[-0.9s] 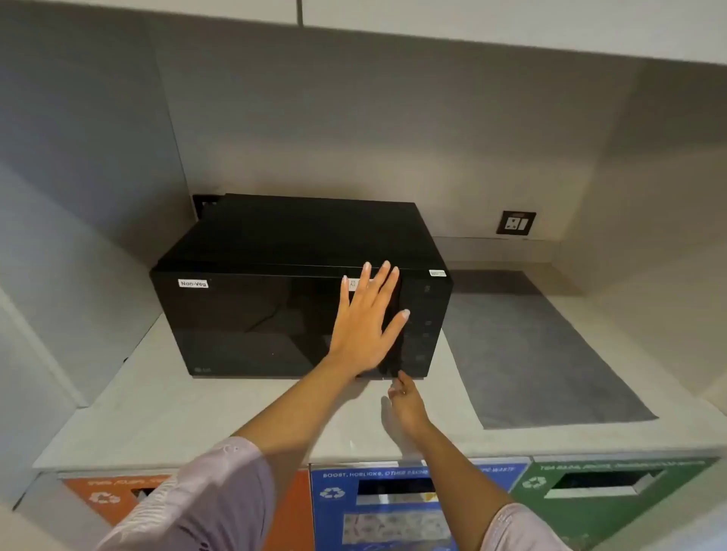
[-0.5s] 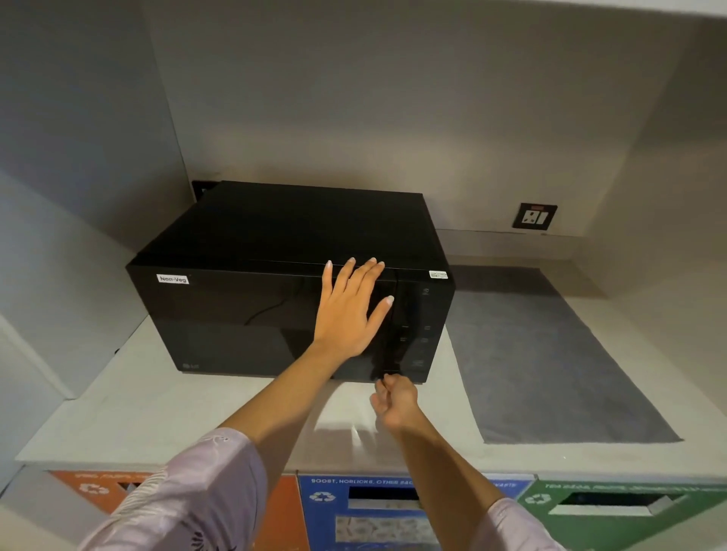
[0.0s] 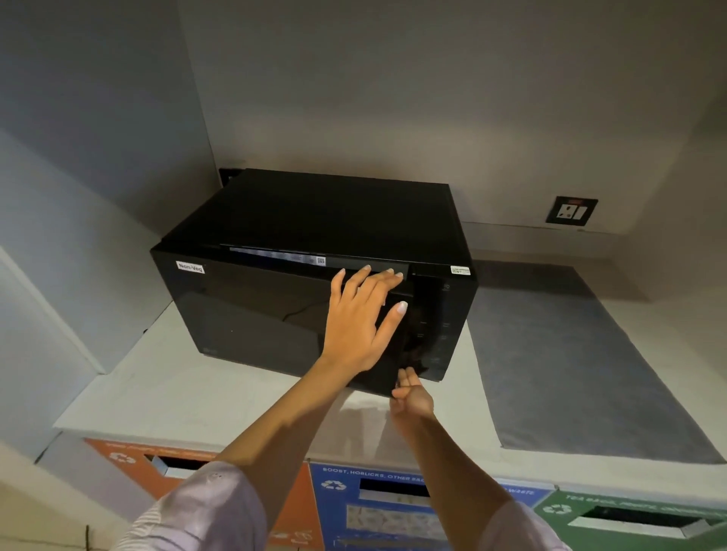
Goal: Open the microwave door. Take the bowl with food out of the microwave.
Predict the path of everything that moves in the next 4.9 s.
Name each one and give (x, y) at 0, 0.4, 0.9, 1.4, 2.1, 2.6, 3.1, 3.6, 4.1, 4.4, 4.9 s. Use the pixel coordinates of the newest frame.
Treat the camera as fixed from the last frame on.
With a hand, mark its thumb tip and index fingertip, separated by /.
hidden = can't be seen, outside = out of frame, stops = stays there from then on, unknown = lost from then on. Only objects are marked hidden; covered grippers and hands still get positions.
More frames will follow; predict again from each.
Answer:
black microwave door: (284, 322) (275, 355) (185, 424) (100, 413) (79, 418) stops
glass bowl with orange food: hidden (303, 279) (303, 279) (303, 279) (303, 279) (303, 279) (303, 279) (305, 279) (298, 290) (292, 310) (316, 375)
left hand: (399, 299)/(397, 278) (370, 289)/(362, 327) (220, 343)/(167, 288) (102, 376)/(67, 300) (170, 368)/(163, 329) (266, 328)/(264, 313) (272, 283)/(271, 277) (287, 268)/(285, 263) (288, 291)/(285, 281) (281, 317)/(273, 297) (299, 394)/(293, 371)
right hand: (401, 396)/(404, 373) (363, 379)/(353, 380) (169, 368)/(183, 361) (107, 410)/(97, 376) (203, 375)/(202, 339) (312, 339)/(312, 312) (321, 301)/(328, 283) (316, 275)/(317, 273) (322, 289)/(318, 283) (320, 309)/(322, 309) (343, 379)/(350, 376)

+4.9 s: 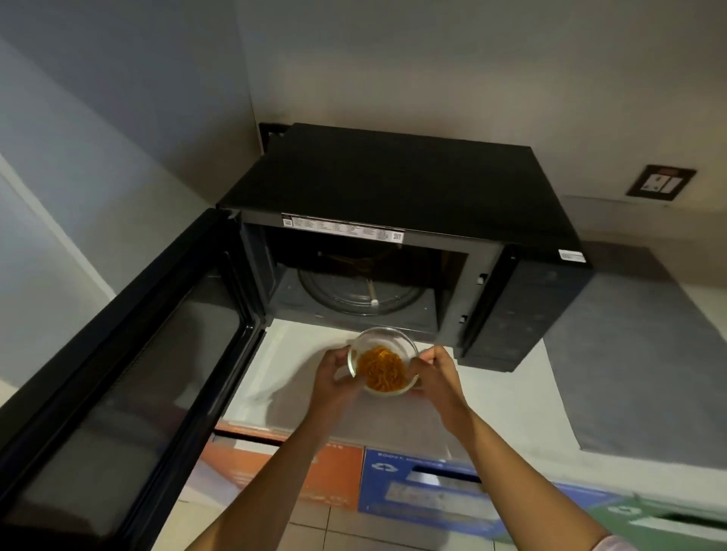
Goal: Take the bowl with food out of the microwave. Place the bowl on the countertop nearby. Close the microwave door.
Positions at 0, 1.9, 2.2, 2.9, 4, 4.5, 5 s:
black microwave door: (131, 392) (131, 392) (131, 392) (131, 392) (126, 380) (303, 355) (349, 301)
glass bowl with orange food: (383, 362) (664, 335) (661, 336) stops
left hand: (363, 381)/(356, 355) (668, 341)/(636, 317) (657, 333)/(621, 308) (652, 298)/(661, 237) (242, 314)/(153, 261) (323, 283)/(247, 253) (418, 253)/(387, 211)
right hand: (410, 368)/(417, 364) (682, 349)/(681, 334) (687, 348)/(697, 341) (692, 222)/(697, 192) (370, 262)/(366, 212) (370, 259)/(368, 213) (412, 236)/(401, 215)

